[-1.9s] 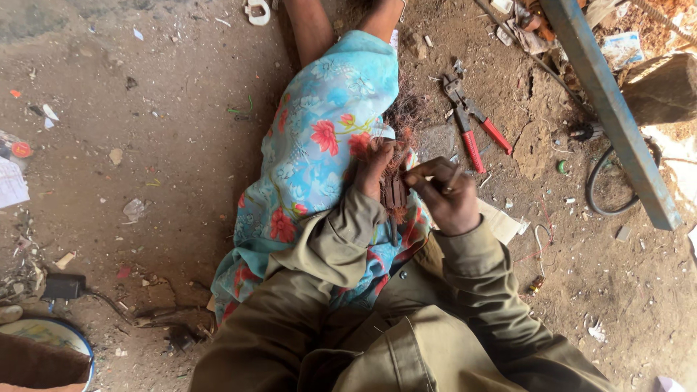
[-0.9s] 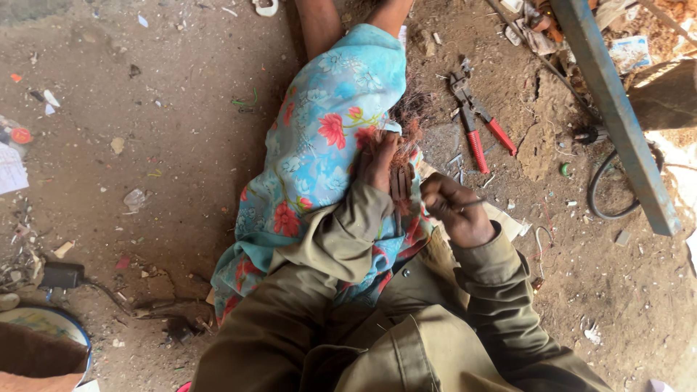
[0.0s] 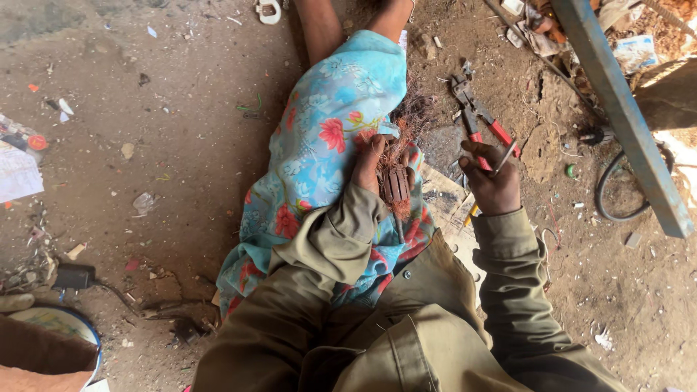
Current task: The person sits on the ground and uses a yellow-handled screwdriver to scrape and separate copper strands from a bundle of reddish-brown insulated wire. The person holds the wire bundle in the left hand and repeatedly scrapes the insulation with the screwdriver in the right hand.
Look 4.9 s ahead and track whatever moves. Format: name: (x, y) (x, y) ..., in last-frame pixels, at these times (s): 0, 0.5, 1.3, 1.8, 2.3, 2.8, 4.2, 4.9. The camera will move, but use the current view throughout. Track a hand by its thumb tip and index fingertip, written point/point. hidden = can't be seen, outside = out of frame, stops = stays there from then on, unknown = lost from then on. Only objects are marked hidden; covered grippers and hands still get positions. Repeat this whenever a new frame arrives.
rusty motor armature with copper wire strands: (395, 176) (401, 180) (394, 178) (395, 178) (394, 177) (397, 179) (412, 167) (399, 176)
yellow-handled screwdriver: (491, 177) (453, 188) (484, 178) (432, 215) (420, 215) (435, 213) (442, 191) (452, 187)
left hand: (374, 141)/(394, 141) (394, 158)/(397, 143) (379, 141)/(399, 144) (388, 152)/(389, 136) (383, 143)/(384, 131) (388, 143)/(387, 127) (424, 156)/(405, 148) (396, 146)/(406, 151)
right hand: (464, 161)/(466, 147) (416, 175)/(417, 173) (455, 163)/(454, 161) (402, 207)/(412, 208) (395, 207)/(407, 201) (412, 209)/(408, 210) (429, 183)/(427, 182) (418, 191)/(422, 172)

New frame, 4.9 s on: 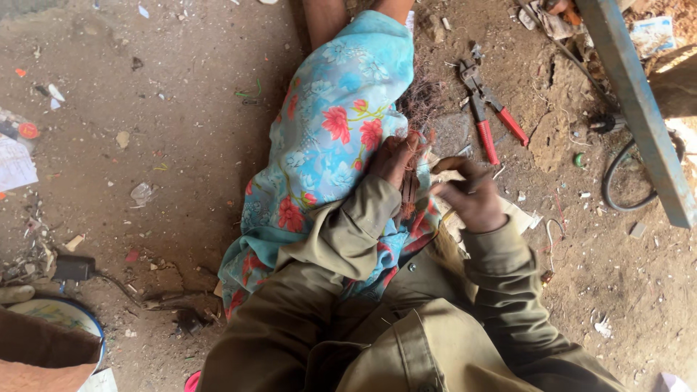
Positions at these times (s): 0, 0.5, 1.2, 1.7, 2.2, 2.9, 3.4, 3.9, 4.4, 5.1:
rusty motor armature with copper wire strands: (412, 172) (422, 170) (425, 182) (423, 182) (417, 177) (412, 175) (416, 175) (415, 179) (412, 175) (425, 176)
yellow-handled screwdriver: (468, 187) (447, 183) (462, 190) (462, 184) (455, 186) (477, 183) (443, 202) (452, 161) (440, 201) (457, 169)
left hand: (411, 141)/(420, 146) (422, 143)/(415, 157) (423, 163)/(435, 147) (419, 140)/(426, 155) (413, 161)/(421, 131) (394, 161)/(402, 135) (413, 155)/(414, 129) (406, 139)/(415, 140) (404, 145)/(401, 140) (424, 143)/(428, 147)
right hand: (432, 189)/(438, 169) (427, 183)/(429, 174) (433, 200)/(435, 199) (442, 169)/(438, 169) (432, 182)/(428, 179) (447, 183)/(460, 170) (421, 195)/(421, 203) (439, 145)/(437, 159) (415, 197)/(426, 203) (437, 166)/(428, 179)

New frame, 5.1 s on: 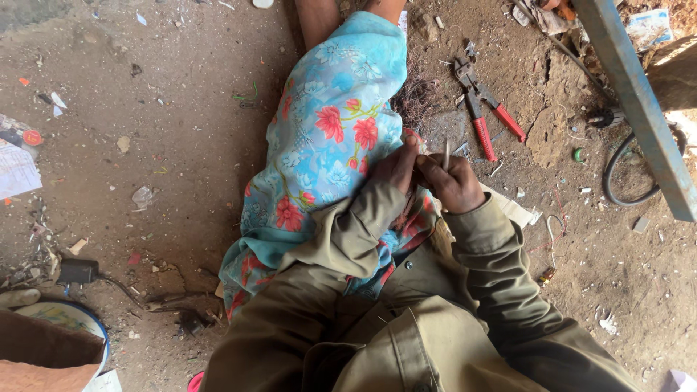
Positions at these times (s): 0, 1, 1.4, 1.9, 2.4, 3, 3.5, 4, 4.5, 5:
rusty motor armature with copper wire strands: (415, 174) (392, 175) (399, 174) (399, 175) (403, 173) (411, 177) (416, 179) (398, 185) (400, 183) (403, 185)
yellow-handled screwdriver: (445, 166) (478, 147) (469, 168) (428, 199) (468, 181) (436, 175) (436, 171) (476, 171) (440, 194) (451, 179)
left hand: (411, 142)/(417, 145) (365, 126)/(394, 125) (383, 128)/(378, 119) (384, 126)/(384, 130) (395, 132)/(402, 136) (406, 168)/(416, 136) (412, 172)/(413, 145) (381, 135)/(384, 127) (387, 131)/(386, 125) (395, 136)/(399, 135)
right hand: (426, 164)/(418, 177) (444, 144)/(456, 130) (433, 164)/(446, 157) (414, 201)/(411, 198) (442, 175)/(442, 175) (420, 171)/(421, 163) (424, 179)/(420, 172) (441, 171)/(452, 155) (418, 191)/(416, 185) (434, 167)/(436, 173)

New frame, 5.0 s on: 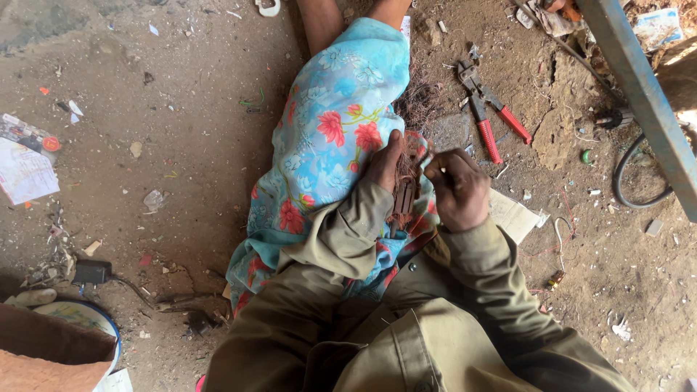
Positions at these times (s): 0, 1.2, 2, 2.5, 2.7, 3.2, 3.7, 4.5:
rusty motor armature with copper wire strands: (405, 187) (393, 176) (401, 172) (400, 170) (400, 172) (401, 175) (408, 179) (398, 171)
yellow-handled screwdriver: (448, 177) (425, 202) (436, 194) (445, 186) (444, 187) (458, 175) (457, 168) (452, 183)
left hand: (392, 138)/(398, 137) (364, 130)/(374, 120) (401, 148)/(402, 132) (402, 145)/(397, 124) (405, 146)/(399, 125) (401, 159)/(402, 133) (411, 146)/(415, 147) (385, 138)/(397, 140)
right hand: (430, 166)/(432, 172) (399, 208)/(408, 197) (411, 201)/(405, 190) (417, 183)/(421, 171) (417, 181)/(419, 179) (431, 164)/(424, 166) (432, 163)/(429, 173) (414, 178)/(420, 167)

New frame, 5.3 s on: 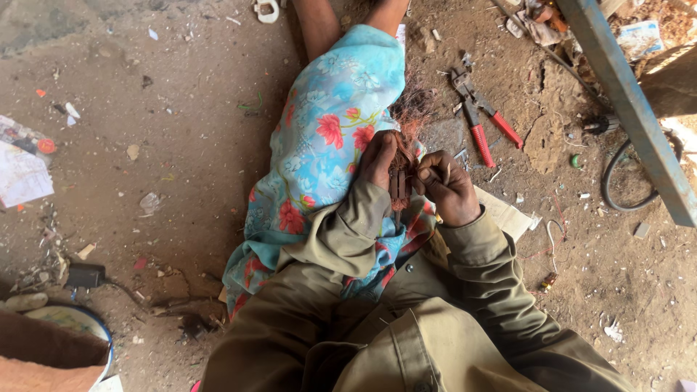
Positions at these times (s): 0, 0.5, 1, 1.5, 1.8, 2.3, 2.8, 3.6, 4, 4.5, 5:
rusty motor armature with copper wire strands: (400, 177) (389, 162) (390, 168) (391, 167) (396, 172) (393, 174) (395, 174) (397, 173) (407, 176) (403, 173) (394, 173)
yellow-handled screwdriver: (446, 180) (472, 200) (486, 164) (445, 188) (454, 176) (456, 177) (432, 187) (434, 183) (456, 162) (448, 153) (472, 180)
left hand: (387, 141)/(395, 145) (366, 126)/(392, 132) (362, 134)/(392, 139) (372, 135)/(369, 126) (378, 136)/(388, 135) (381, 136)/(386, 141) (391, 143)/(390, 141) (394, 138)/(394, 138) (404, 160)/(406, 138) (394, 135)/(401, 138) (384, 138)/(398, 137)
right hand: (422, 170)/(420, 169) (439, 196)/(438, 193) (450, 153)/(457, 146) (401, 188)/(406, 175) (425, 168)/(423, 168) (428, 172)/(426, 169) (408, 195)/(407, 191) (412, 189)/(411, 191) (430, 164)/(431, 167) (427, 147)/(429, 150) (431, 173)/(434, 175)

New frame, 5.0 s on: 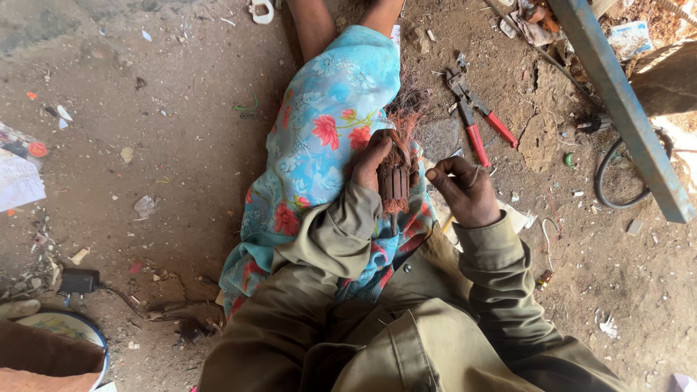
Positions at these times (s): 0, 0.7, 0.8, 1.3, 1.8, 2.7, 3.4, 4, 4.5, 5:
rusty motor armature with copper wire strands: (394, 175) (396, 175) (393, 176) (397, 186) (418, 188) (401, 189) (398, 174) stops
yellow-handled screwdriver: (472, 183) (479, 196) (482, 199) (468, 178) (437, 186) (466, 178) (487, 234) (507, 223) (505, 219) (460, 225)
left hand: (384, 141)/(398, 139) (389, 150)/(395, 134) (382, 149)/(394, 135) (403, 163)/(397, 145) (406, 161)/(395, 149) (392, 158)/(407, 158) (388, 150)/(394, 145) (388, 149)/(393, 142) (391, 151)/(396, 145) (380, 149)/(396, 145)
right hand: (430, 176)/(434, 178) (488, 160)/(474, 175) (502, 164)/(488, 183) (455, 195)/(453, 197) (418, 220)/(428, 183) (472, 199)/(454, 197) (492, 246)/(493, 231) (507, 234)/(511, 219) (502, 226)/(505, 213) (464, 234)/(462, 226)

